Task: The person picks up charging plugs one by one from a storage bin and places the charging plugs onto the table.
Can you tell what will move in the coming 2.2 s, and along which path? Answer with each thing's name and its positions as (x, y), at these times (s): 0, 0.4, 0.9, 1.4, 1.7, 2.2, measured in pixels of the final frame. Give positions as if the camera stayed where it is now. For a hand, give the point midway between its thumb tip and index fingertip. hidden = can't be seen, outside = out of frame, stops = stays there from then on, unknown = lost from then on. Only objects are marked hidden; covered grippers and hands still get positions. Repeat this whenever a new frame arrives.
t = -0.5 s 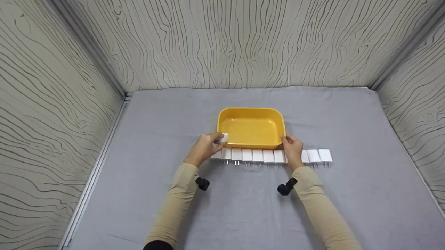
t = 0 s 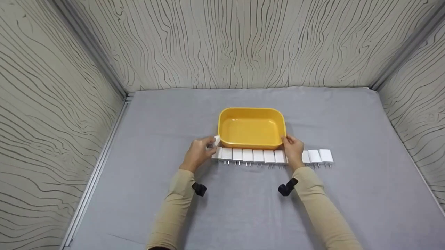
white charging plug: (216, 141) (210, 145) (209, 147) (208, 150) (208, 150) hidden
left hand: (221, 150) (216, 154) (215, 156) stops

